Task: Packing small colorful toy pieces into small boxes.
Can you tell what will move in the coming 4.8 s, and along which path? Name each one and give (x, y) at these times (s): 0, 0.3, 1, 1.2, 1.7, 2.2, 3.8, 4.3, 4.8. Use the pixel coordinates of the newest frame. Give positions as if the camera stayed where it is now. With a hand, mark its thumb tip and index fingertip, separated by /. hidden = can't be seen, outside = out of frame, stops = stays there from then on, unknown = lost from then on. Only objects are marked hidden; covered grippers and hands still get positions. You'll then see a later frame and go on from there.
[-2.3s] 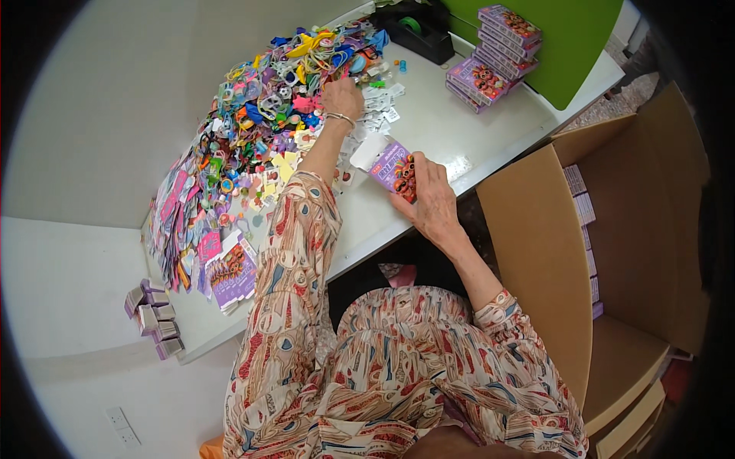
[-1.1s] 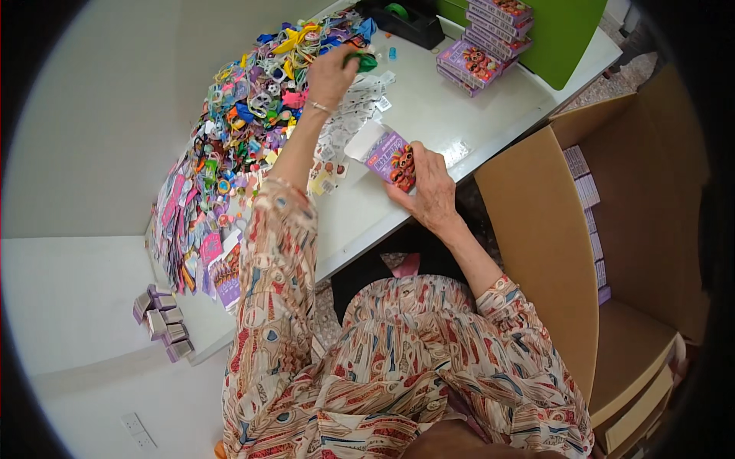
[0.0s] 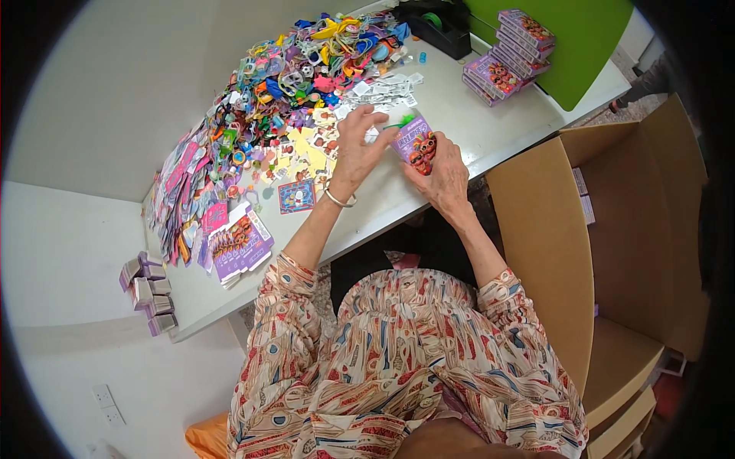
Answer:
purple toy box: (417, 143) (414, 147) (415, 152) (416, 151) (409, 160) (408, 161) (456, 144) stops
left hand: (396, 133)/(392, 122) (396, 146)/(396, 144) (403, 152)/(402, 143) (402, 148)/(396, 130) (407, 161)/(404, 146) (400, 152)/(403, 148) (327, 197)/(285, 176) (280, 235)/(245, 209) (262, 238)/(240, 214)
right hand: (409, 169)/(433, 135) (403, 171)/(429, 126) (402, 164)/(423, 123) (403, 164)/(423, 125) (400, 168)/(415, 129) (402, 179)/(416, 129) (392, 160)/(406, 115) (378, 204)/(382, 167) (373, 204)/(380, 167)

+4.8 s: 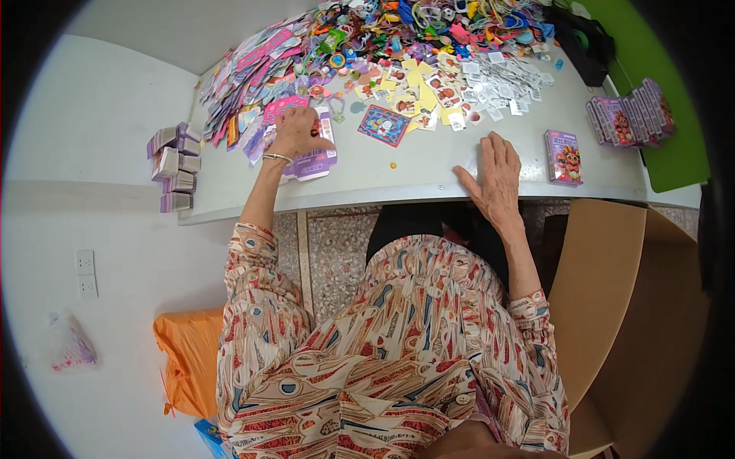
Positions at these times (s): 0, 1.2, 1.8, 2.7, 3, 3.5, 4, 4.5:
purple toy box: (308, 147) (481, 162) (489, 173) (488, 182) (489, 188) (495, 156) (504, 147) (493, 155)
left hand: (327, 150)/(314, 117) (444, 145)/(451, 121) (460, 175)/(472, 133) (452, 159)/(455, 149) (453, 170)/(461, 154) (466, 157)/(475, 152) (409, 134)/(391, 106) (394, 131)/(378, 111)
right hand: (463, 169)/(487, 139) (453, 175)/(458, 144) (460, 192)/(459, 154) (460, 202)/(462, 164) (458, 207)/(458, 171) (460, 185)/(493, 134) (489, 173)/(522, 132) (494, 182)/(516, 136)

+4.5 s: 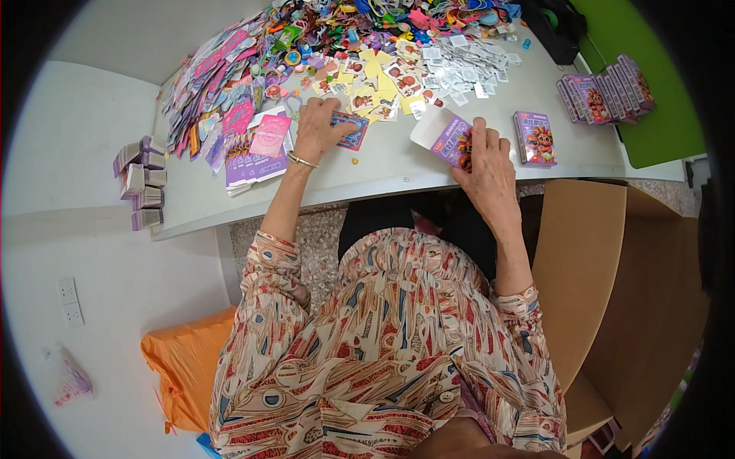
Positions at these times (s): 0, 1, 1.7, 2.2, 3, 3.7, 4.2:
purple toy box: (455, 142) (461, 145) (464, 143) (469, 142) (478, 142) (474, 144) (493, 142)
small white picture sticker: hidden (390, 112) (415, 93) (449, 125) hidden hidden hidden
yellow-backed sticker: hidden hidden hidden (389, 88) (414, 103) (456, 114) (494, 120)
left hand: (352, 125)/(334, 106) (390, 113)/(385, 109) (417, 99)/(414, 100) (444, 115)/(447, 112) (419, 119)/(412, 96) (460, 131)/(453, 106) (471, 91)/(472, 85)
right hand: (460, 168)/(480, 119) (472, 179)/(485, 134) (471, 176)/(490, 138) (475, 176)/(495, 135) (480, 175)/(504, 138) (473, 175)/(497, 137) (483, 172)/(516, 135)

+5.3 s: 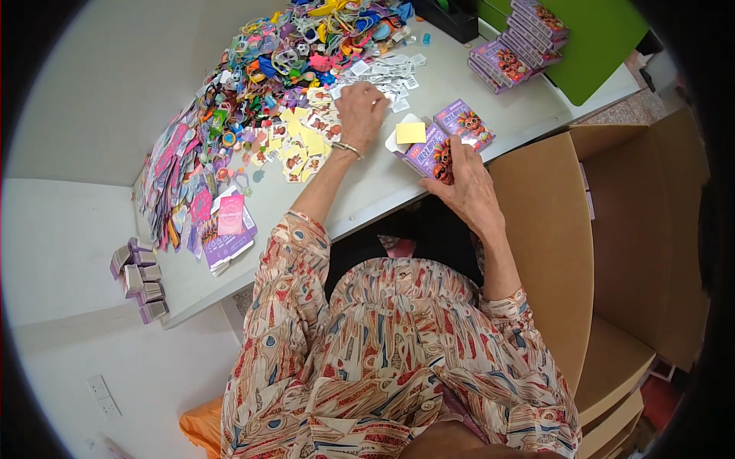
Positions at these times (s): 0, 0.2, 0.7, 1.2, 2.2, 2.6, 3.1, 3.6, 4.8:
purple toy box: (430, 154) (428, 151) (409, 160) (385, 161) (364, 160) (369, 160) (372, 151) (379, 159) (377, 163)
small white packet: (382, 103) (381, 121) hidden hidden hidden hidden hidden hidden hidden
left hand: (385, 104)/(381, 100) (382, 103)/(380, 99) (392, 153)/(398, 153) (312, 128)/(324, 126) (330, 136)/(327, 134) (348, 144)/(347, 137) (365, 162)/(329, 131) (373, 174)/(374, 150) (368, 158)/(365, 143)
right hand: (427, 182)/(455, 135) (427, 181)/(452, 136) (415, 188)/(429, 143) (395, 189)/(407, 142) (381, 188)/(388, 146) (381, 187)/(391, 144) (369, 175)/(399, 131) (374, 184)/(405, 128) (367, 184)/(387, 134)

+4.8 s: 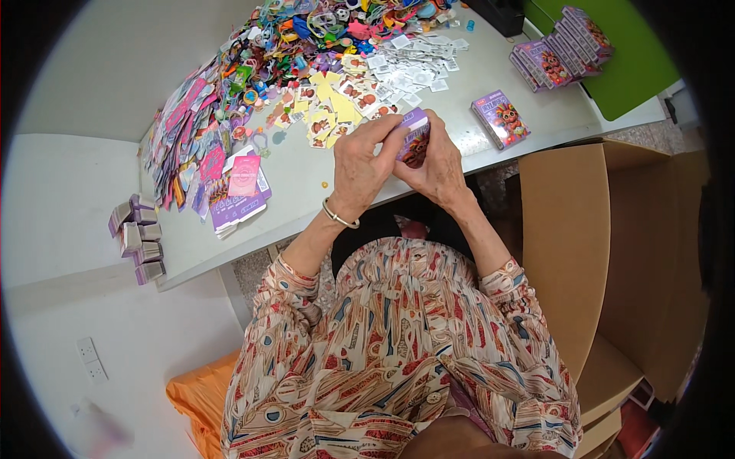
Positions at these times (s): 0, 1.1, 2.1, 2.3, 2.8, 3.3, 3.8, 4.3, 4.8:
purple toy box: (413, 139) (415, 145) (495, 97) (532, 53) (543, 47) (559, 57) (554, 51) stops
pink card: (243, 176) (243, 176) (243, 176) (243, 176) (243, 176) (243, 176) (245, 172) (267, 150) (295, 140)
left hand: (403, 133)/(400, 118) (409, 140)/(415, 119) (405, 169)/(400, 141) (413, 171)/(410, 143) (396, 179)/(393, 155) (390, 186)/(382, 162) (260, 183)/(236, 171) (257, 152)/(250, 148) (272, 187)/(236, 176)
right hand: (394, 161)/(422, 112) (403, 163)/(429, 113) (494, 114)/(517, 87) (524, 72)/(548, 44) (534, 59)/(556, 38) (547, 57)/(563, 34) (440, 79)/(451, 38) (364, 192)/(365, 155) (367, 194)/(367, 161)

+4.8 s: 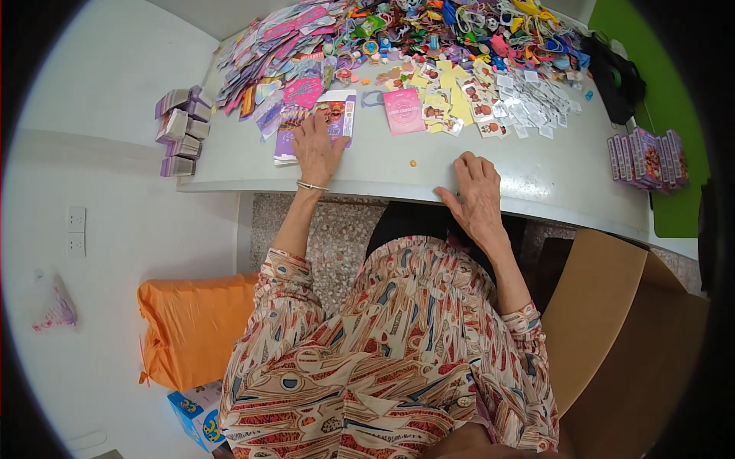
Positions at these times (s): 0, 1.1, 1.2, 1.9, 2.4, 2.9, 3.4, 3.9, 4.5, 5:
purple toy box: (327, 124) (459, 159) (462, 162) (480, 170) (476, 177) (479, 196) (481, 200) stops
left hand: (349, 141)/(318, 113) (427, 133)/(425, 119) (433, 132)/(433, 123) (449, 153)/(448, 125) (454, 157)/(458, 139) (451, 190)/(464, 154) (456, 205)/(466, 169) (461, 167)/(463, 159) (455, 165)/(460, 156) (459, 176)/(462, 165)
right hand: (444, 191)/(459, 162) (456, 155)/(463, 138) (453, 157)/(468, 134) (451, 178)/(478, 148) (450, 191)/(478, 156) (467, 202)/(460, 182) (472, 197)/(459, 185) (471, 192)/(461, 179) (473, 186)/(460, 176) (474, 184)/(459, 173)

